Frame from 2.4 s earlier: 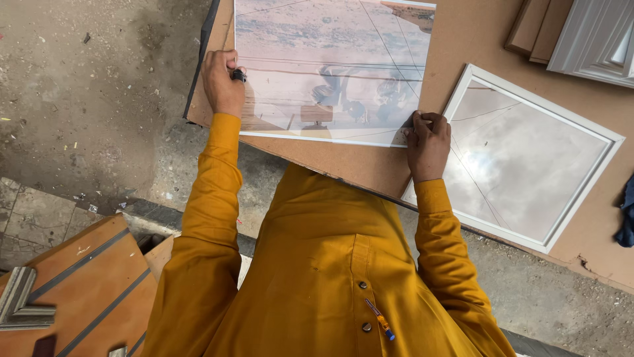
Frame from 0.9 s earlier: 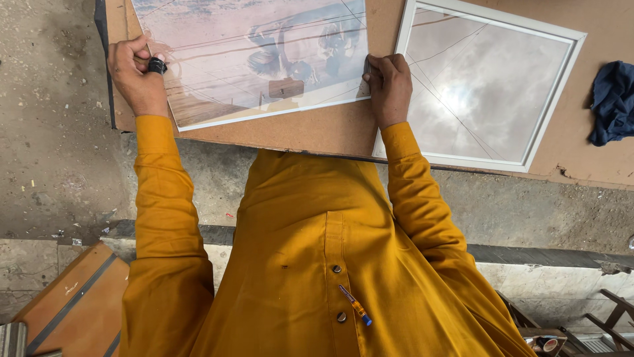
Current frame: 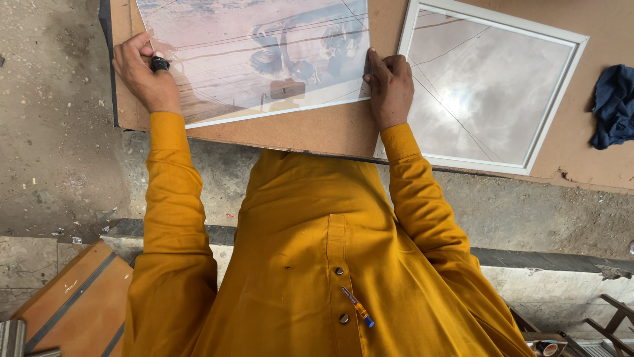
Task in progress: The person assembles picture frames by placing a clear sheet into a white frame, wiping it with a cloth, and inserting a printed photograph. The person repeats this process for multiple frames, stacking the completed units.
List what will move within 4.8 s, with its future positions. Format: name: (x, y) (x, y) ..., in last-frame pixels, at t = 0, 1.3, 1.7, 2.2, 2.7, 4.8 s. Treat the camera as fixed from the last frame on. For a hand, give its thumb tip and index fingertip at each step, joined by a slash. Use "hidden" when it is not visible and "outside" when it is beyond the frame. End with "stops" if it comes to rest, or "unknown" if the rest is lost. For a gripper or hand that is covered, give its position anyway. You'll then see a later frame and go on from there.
printed photograph: (263, 48) (271, 43) (268, 48) (266, 47) (247, 21) outside
clear sheet: (263, 50) (271, 48) (268, 53) (266, 53) (259, 28) (268, 12)
right hand: (363, 71)/(368, 42) (366, 79)/(372, 48) (359, 101)/(359, 74) (360, 96)/(358, 75) (358, 105)/(359, 77) (502, 322)/(496, 331)

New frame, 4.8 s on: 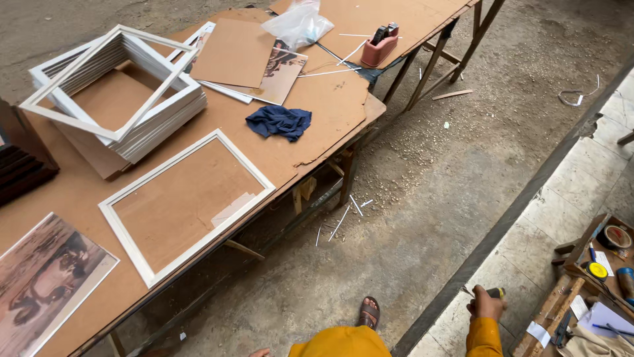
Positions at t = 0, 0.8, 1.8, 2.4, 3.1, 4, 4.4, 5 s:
printed photograph: (45, 283) (45, 283) (41, 307) (38, 307) (56, 321) (41, 314) (36, 307) (38, 314)
black and yellow utility knife: (487, 294) (135, 266) (65, 224) (57, 221) (142, 271) (126, 234) (98, 232) outside
left hand: outside/(270, 341) (61, 356)/(55, 343) (71, 279)/(72, 250) (68, 278)/(73, 251) (87, 292)/(87, 256) (69, 295)/(75, 252) (67, 279)/(76, 251) (80, 286)/(70, 265)
right hand: (474, 280)/(496, 292) (144, 273)/(135, 271) (60, 230)/(64, 219) (55, 225)/(56, 214) (137, 280)/(141, 267) (117, 243)/(120, 233) (95, 238)/(108, 227) outside

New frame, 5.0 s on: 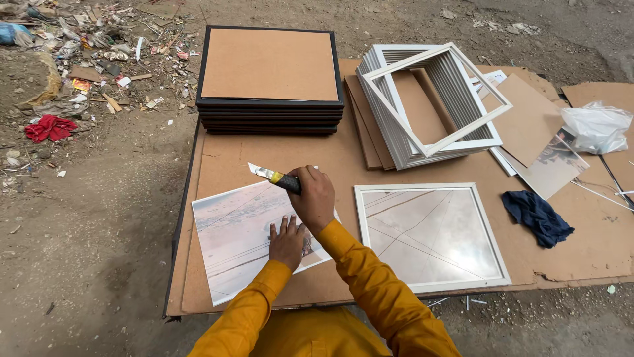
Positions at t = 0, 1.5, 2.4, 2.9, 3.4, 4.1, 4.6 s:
printed photograph: (256, 238) (261, 226) (256, 262) (277, 277) (457, 287) (449, 261) (423, 238)
clear sheet: (256, 238) (262, 237) (148, 213) (193, 197) (230, 224) (248, 214) (248, 231)
black and yellow utility knife: (280, 179) (340, 159) stops
left hand: (302, 244)/(304, 222) (199, 255)/(198, 252) (77, 296)/(85, 290) (120, 239)/(132, 231) (189, 235)/(200, 237) (222, 258)/(209, 250) (356, 261)/(342, 254)
right hand: (295, 188)/(298, 181) (326, 199)/(328, 207) (307, 321)/(305, 279) (350, 319)/(345, 310) (632, 323)/(632, 332) (507, 220)/(520, 228) (458, 193)/(469, 191)

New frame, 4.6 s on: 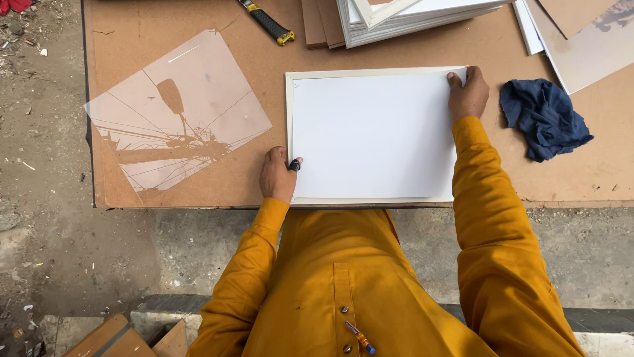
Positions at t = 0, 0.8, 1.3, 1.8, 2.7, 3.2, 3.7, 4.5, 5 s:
empty white picture frame: (381, 8) (381, 8) (381, 8) (381, 8) outside outside outside outside outside
left hand: (298, 159)/(282, 151) (299, 170)/(284, 156) (293, 172)/(277, 154) (290, 168)/(278, 151) (291, 170)/(279, 155) (288, 175)/(276, 160) (284, 179)/(272, 164) outside outside
right hand: (449, 71)/(467, 68) (406, 159)/(428, 130) (439, 128)/(464, 99) (551, 33)/(595, 2) (429, 1)/outside outside outside outside outside

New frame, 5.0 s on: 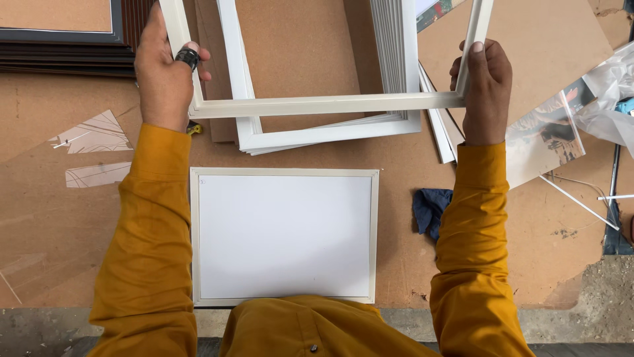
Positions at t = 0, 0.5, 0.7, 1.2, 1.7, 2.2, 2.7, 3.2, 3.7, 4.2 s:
empty white picture frame: (327, 25) (347, 24) (336, 22) (334, 23) (328, 40) (320, 41) (528, 187) (547, 205) (564, 212) (564, 212)
stack of white picture frames: (317, 60) (317, 60) (317, 60) (317, 60) (320, 51) (325, 49) (531, 200) (539, 210) (544, 217) (544, 217)
left hand: (191, 47)/(166, 4) outside (252, 38)/(217, 30) (239, 58)/(232, 59) (237, 60)/(242, 63) (237, 60)/(252, 63) (448, 196)/(447, 157) (472, 226)/(458, 187) outside outside
right hand: (478, 47)/(465, 52) (354, 133)/(351, 122) (325, 130)/(317, 126) (481, 48)/(447, 42) (417, 39)/(405, 45) (432, 52)/(422, 56) (586, 274)/(559, 249) (590, 270)/(569, 262) (623, 200)/(630, 186) (411, 137)/(415, 115)

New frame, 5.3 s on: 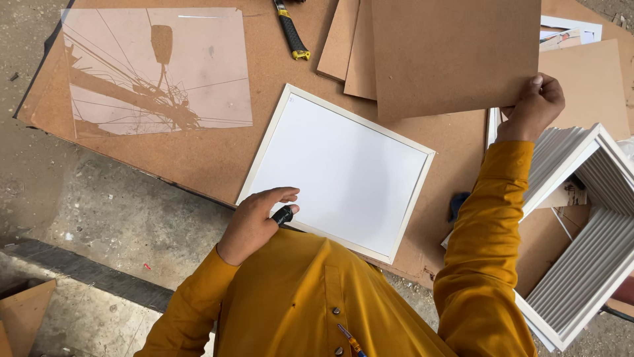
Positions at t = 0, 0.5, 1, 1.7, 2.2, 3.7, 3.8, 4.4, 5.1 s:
clear sheet: (158, 71) (158, 71) (158, 71) (158, 71) (158, 71) (158, 71) (158, 71) (172, 71) (169, 81)
empty white picture frame: (584, 238) (584, 238) (584, 238) (584, 238) (584, 247) (342, 176) (340, 176) (349, 176) (349, 176)
brown backing board: (456, 50) (356, 173) (337, 172) (340, 176) stops
left hand: (294, 207)/(296, 190) (242, 167)/(241, 160) (268, 157)/(257, 149) (268, 168)/(255, 153) (257, 168)/(252, 157) (265, 159)/(258, 140) (267, 159)/(260, 144) (90, 87)/(57, 80) (64, 66)/(64, 79)
right hand: (540, 76)/(529, 79) (448, 134)/(441, 137) (422, 142)/(433, 140) (402, 193)/(413, 178) (495, 226)/(529, 233) (391, 229)/(415, 220) (390, 227)/(412, 222) (373, 190)/(385, 178) (238, 95)/(263, 88)

